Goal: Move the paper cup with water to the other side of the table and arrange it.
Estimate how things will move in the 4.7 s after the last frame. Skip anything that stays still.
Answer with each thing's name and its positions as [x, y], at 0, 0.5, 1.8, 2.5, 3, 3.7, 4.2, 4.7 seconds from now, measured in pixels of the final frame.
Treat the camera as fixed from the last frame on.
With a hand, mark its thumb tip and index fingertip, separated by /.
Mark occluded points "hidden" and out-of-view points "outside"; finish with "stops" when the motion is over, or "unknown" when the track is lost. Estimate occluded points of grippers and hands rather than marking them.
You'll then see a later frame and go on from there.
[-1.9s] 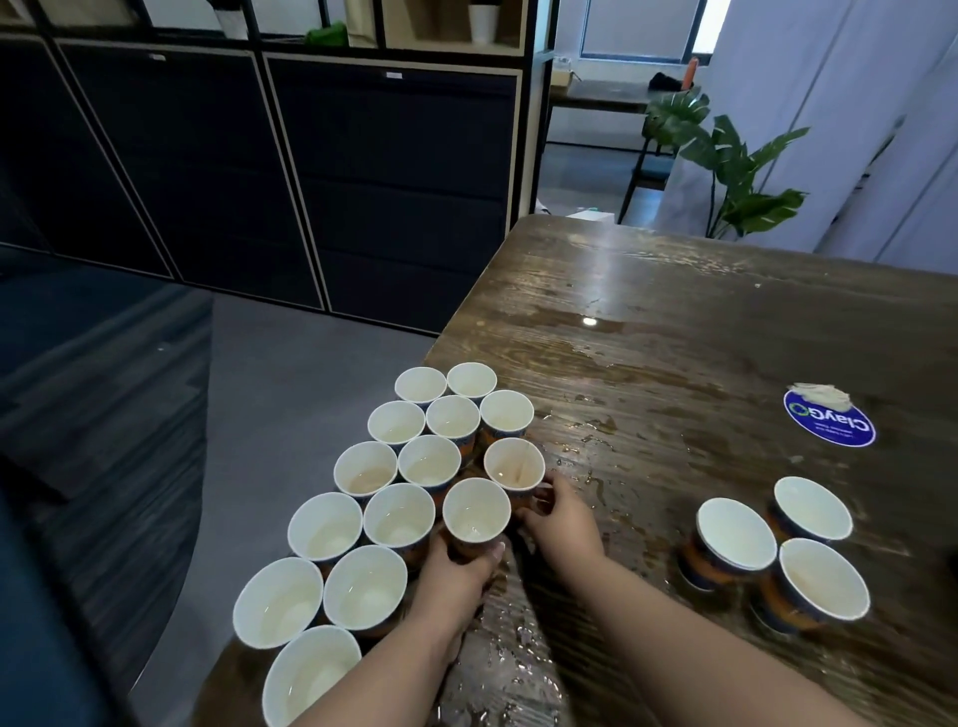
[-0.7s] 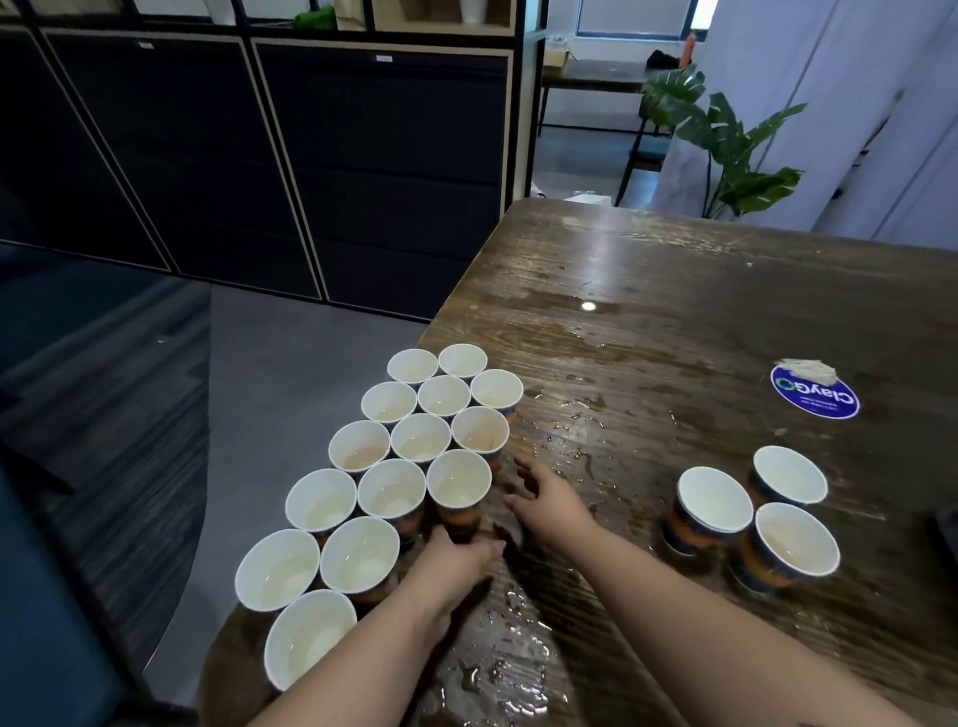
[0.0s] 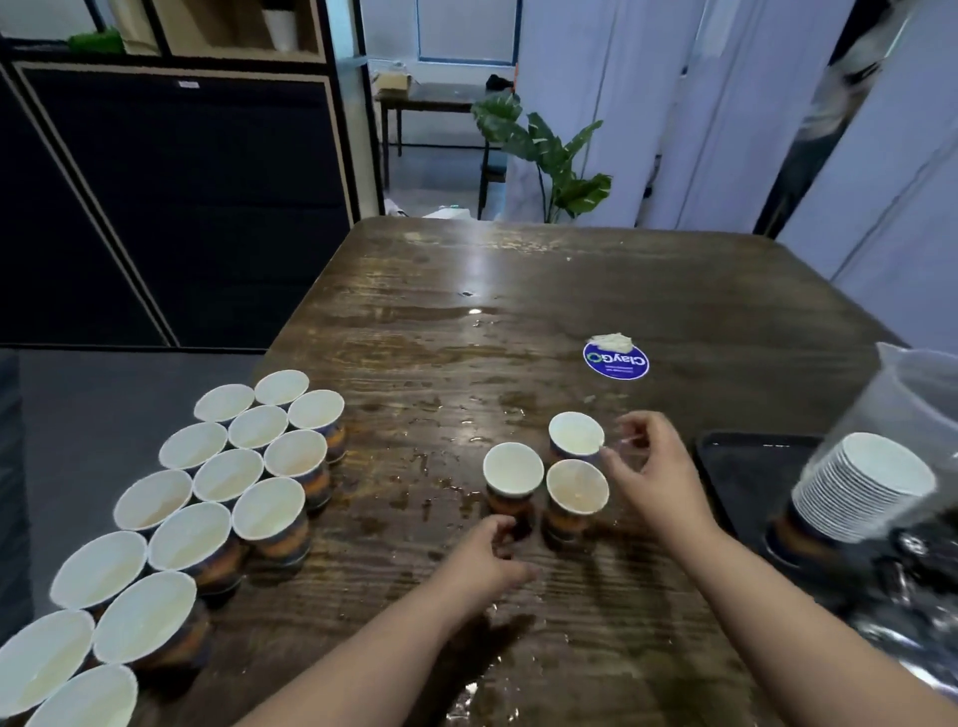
brown-stained paper cup with water: [575, 499] [579, 498] [335, 618] [231, 662] [215, 676] [198, 692] [199, 698] [190, 692]
paper cup with water: [512, 481] [512, 481] [459, 572] [320, 575] [273, 580] [249, 575] stops
paper cup with water: [84, 705] [84, 705] [84, 705] [84, 705] [84, 705] [84, 705] outside outside
left hand: [544, 576]/[520, 523] [614, 543]/[559, 493] [373, 651]/[340, 601] [291, 685]/[246, 638] [262, 698]/[217, 658] [252, 718]/[222, 684] outside outside
right hand: [599, 452]/[615, 426] [603, 466]/[579, 391] [443, 613]/[454, 526] [301, 631]/[328, 555] [285, 628]/[293, 570] [284, 661]/[295, 609] outside/[221, 644] outside/[221, 640]

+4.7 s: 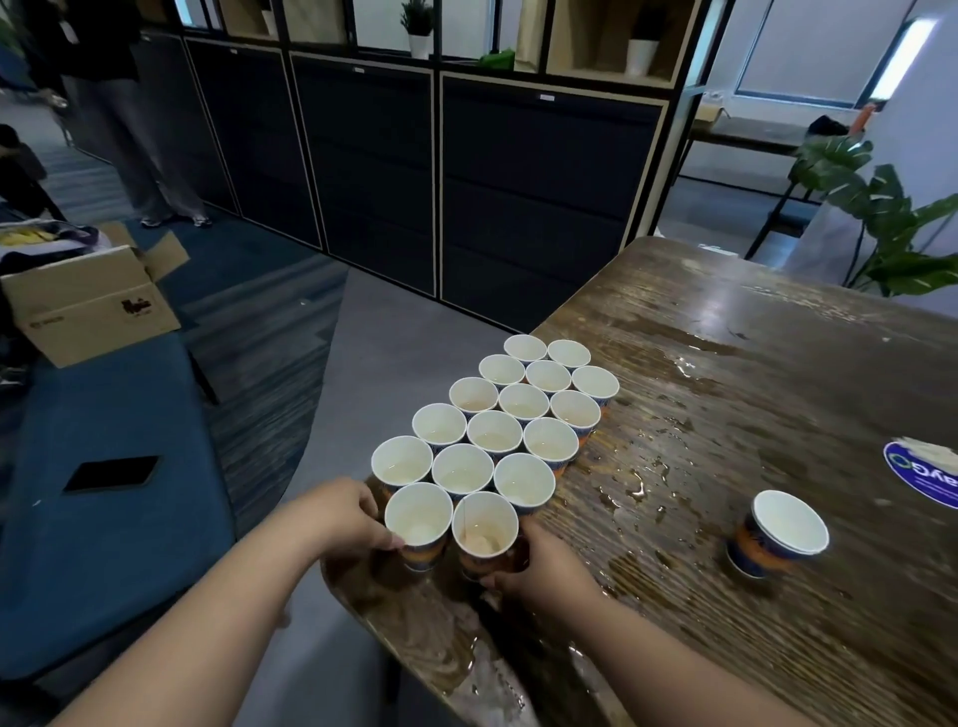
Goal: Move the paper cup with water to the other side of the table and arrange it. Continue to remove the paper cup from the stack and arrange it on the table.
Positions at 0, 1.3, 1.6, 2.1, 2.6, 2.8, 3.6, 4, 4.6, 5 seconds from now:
brown-stained paper cup with water: [485, 534] hidden hidden hidden hidden hidden [507, 506] stops
blue and orange paper cup: [786, 526] [780, 527] [800, 543] [846, 594] [939, 534] [882, 540] [802, 542] stops
blue and orange paper cup: hidden [752, 532] [773, 543] [805, 602] [804, 611] [801, 623] [801, 616] stops
left hand: [407, 542]/[379, 522] [785, 588]/[750, 504] [797, 585]/[803, 509] [826, 619]/[840, 549] [797, 677]/[813, 599] [805, 689]/[810, 597] [779, 657]/[791, 542] outside outside outside
right hand: [479, 577]/[494, 514] [807, 556]/[825, 549] [837, 569]/[845, 567] [893, 619]/[923, 647] outside [933, 540]/[946, 584] [929, 593]/outside outside outside outside

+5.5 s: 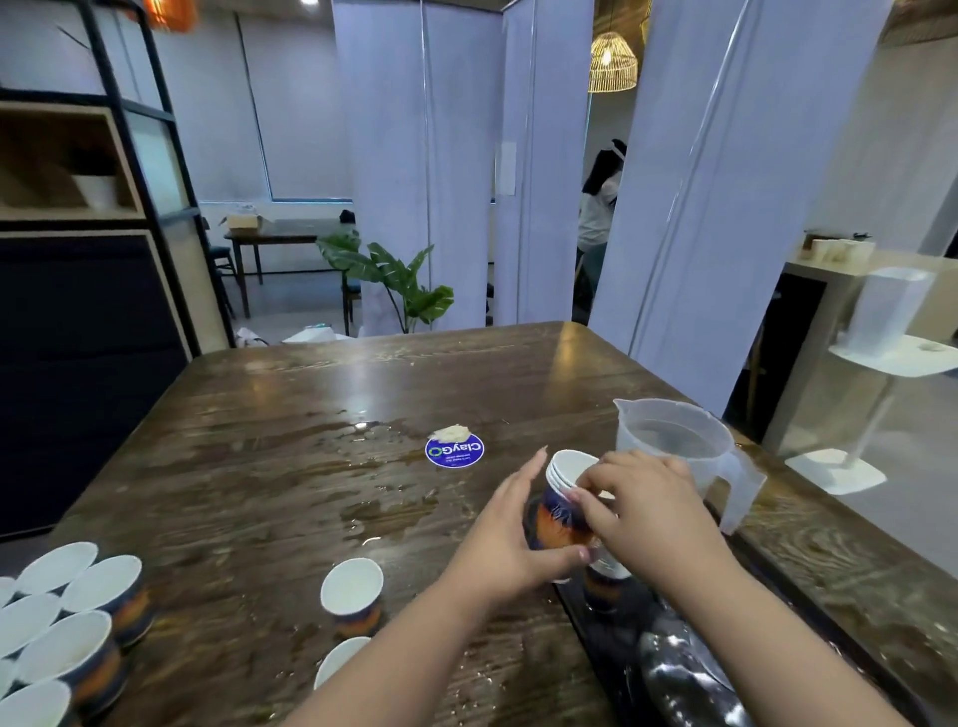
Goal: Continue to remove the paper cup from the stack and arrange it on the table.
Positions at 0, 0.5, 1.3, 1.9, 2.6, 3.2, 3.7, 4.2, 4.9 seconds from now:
blue and orange paper cup: [563, 525] [397, 699] [232, 670] stops
blue and orange paper cup: [567, 495] [424, 647] [379, 705] outside outside outside outside outside outside
blue and orange paper cup: [573, 474] [398, 638] [308, 691] outside outside outside outside outside hidden
steel kettle with black handle: [689, 667] [689, 667] [689, 667] [689, 667] [689, 667] [689, 667] [689, 667] [689, 667] [722, 692]
left hand: [595, 562]/[551, 455] outside/[428, 603] [256, 700]/[217, 629] outside/[323, 635] outside outside outside [448, 623]/[441, 616] [717, 591]/[721, 551]
right hand: [564, 475]/[565, 480] [383, 634]/[406, 642] [356, 680]/[361, 716] outside outside/[387, 718] outside outside outside/[675, 722] [751, 629]/[766, 624]

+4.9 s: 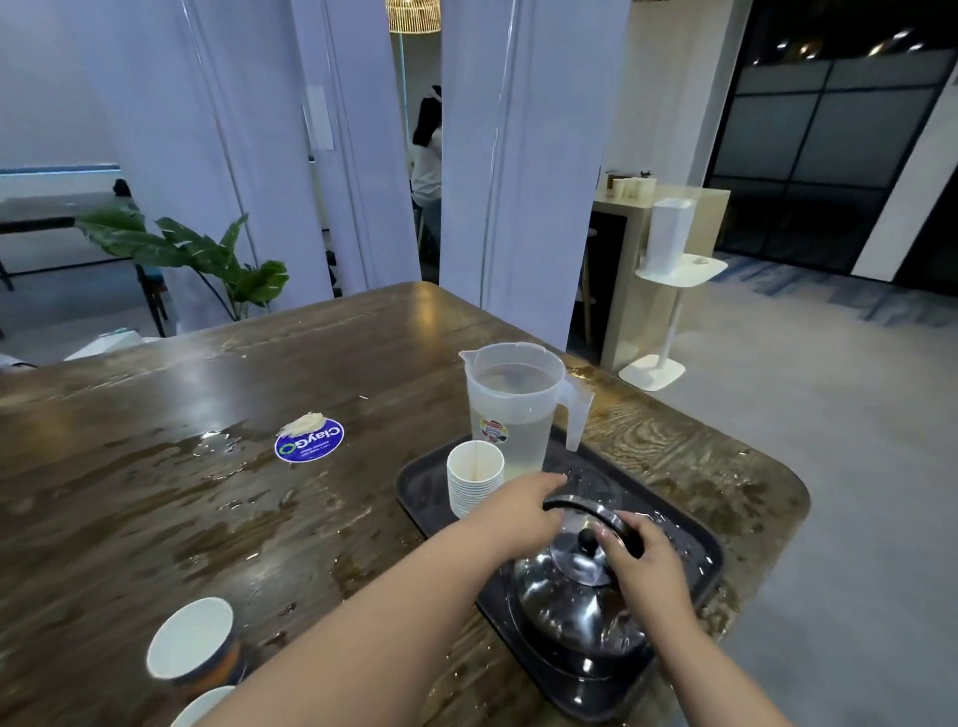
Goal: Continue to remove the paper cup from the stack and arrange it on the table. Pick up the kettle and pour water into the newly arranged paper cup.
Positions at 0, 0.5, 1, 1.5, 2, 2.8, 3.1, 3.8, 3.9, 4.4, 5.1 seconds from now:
steel kettle with black handle: [581, 588] [590, 580] [626, 550] [468, 610] [312, 571] [276, 557] [277, 557] [285, 605] [287, 621] [304, 657] [312, 660]
left hand: [564, 506]/[564, 469] [569, 514]/[570, 471] [549, 482]/[557, 429] [90, 560]/[131, 564] [109, 612]/[161, 625] [107, 635]/[185, 638] [107, 634]/[190, 632] [105, 676]/[172, 686] [100, 686]/[188, 679] [102, 703]/[205, 700] [112, 726]/[216, 723]
right hand: [595, 528]/[606, 519] [601, 500]/[614, 529] [619, 437]/[647, 470] [438, 500]/[474, 518] [232, 506]/[291, 502] [145, 525]/[216, 502] [148, 522]/[209, 502] [163, 568]/[231, 548] [161, 590]/[232, 558] [152, 641]/[241, 596] [144, 656]/[240, 600]

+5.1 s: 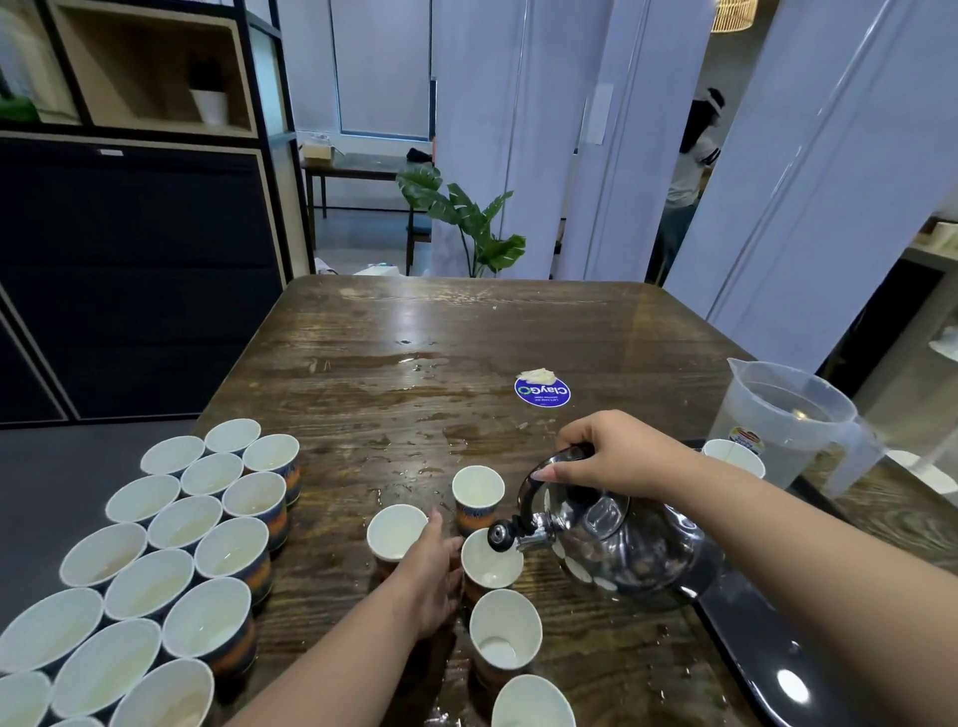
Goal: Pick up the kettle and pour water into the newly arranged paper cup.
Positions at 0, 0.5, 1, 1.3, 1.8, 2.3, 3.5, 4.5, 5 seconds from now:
blue and orange paper cup: [533, 705] [533, 705] [533, 705] [533, 705] [533, 705] [533, 705] outside stops
steel kettle with black handle: [620, 534] [619, 538] [640, 610] [650, 623] [656, 635] [654, 629] outside outside outside
left hand: [440, 515]/[493, 551] [433, 527]/[479, 554] [447, 548]/[496, 591] [450, 559]/[488, 589] [452, 562]/[494, 601] [453, 574]/[479, 611] outside/[532, 709] outside/[554, 708] outside/[555, 708]
right hand: [531, 471]/[580, 468] [542, 470]/[592, 470] [551, 536]/[599, 532] [553, 548]/[596, 531] [548, 552]/[595, 544] [543, 549]/[608, 536] [578, 670]/[627, 629] [559, 681]/[621, 660] [558, 672]/[624, 656]

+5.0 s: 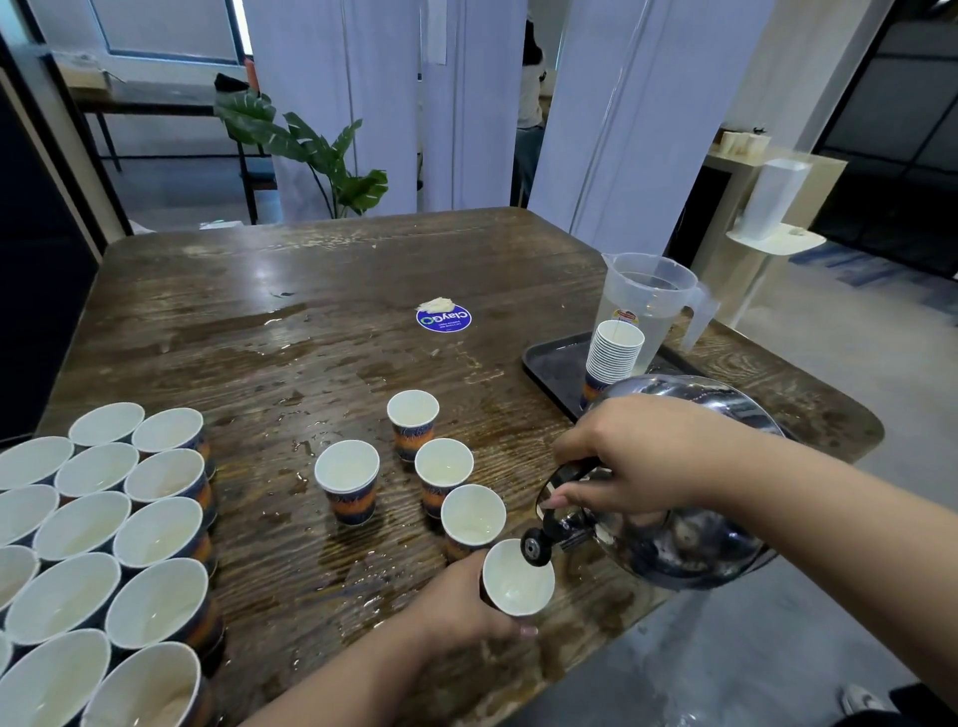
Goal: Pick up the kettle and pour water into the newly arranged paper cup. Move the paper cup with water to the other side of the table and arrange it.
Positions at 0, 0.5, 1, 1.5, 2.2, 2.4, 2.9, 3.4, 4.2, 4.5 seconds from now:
blue and orange paper cup: [347, 480] [347, 480] [347, 480] [347, 480] [347, 480] [347, 480] [347, 480] [347, 480] [345, 477] [435, 364]
blue and orange paper cup: [516, 582] [516, 583] [534, 577] [569, 505] [571, 357] [563, 351] [517, 341] [348, 463] [302, 560] [296, 540]
steel kettle with black handle: [686, 502] [684, 509] [701, 531] [747, 487] [725, 425] [716, 427] [706, 417] hidden hidden hidden
left hand: [538, 639]/[527, 557] [536, 637]/[527, 558] [554, 627]/[542, 573] [588, 540]/[562, 493] [594, 389]/[552, 358] [584, 376]/[540, 349] [538, 377]/[494, 350] [389, 492]/[326, 468] [345, 570]/[288, 556] [339, 546]/[285, 536]
right hand: [544, 501]/[590, 472] [538, 506]/[579, 478] [587, 480]/[629, 462] [724, 386]/[732, 409] [740, 356]/[748, 384] [736, 371]/[731, 394] [716, 356]/[735, 354] [502, 422]/[506, 406] [344, 504]/[326, 441] [422, 393]/[431, 339]

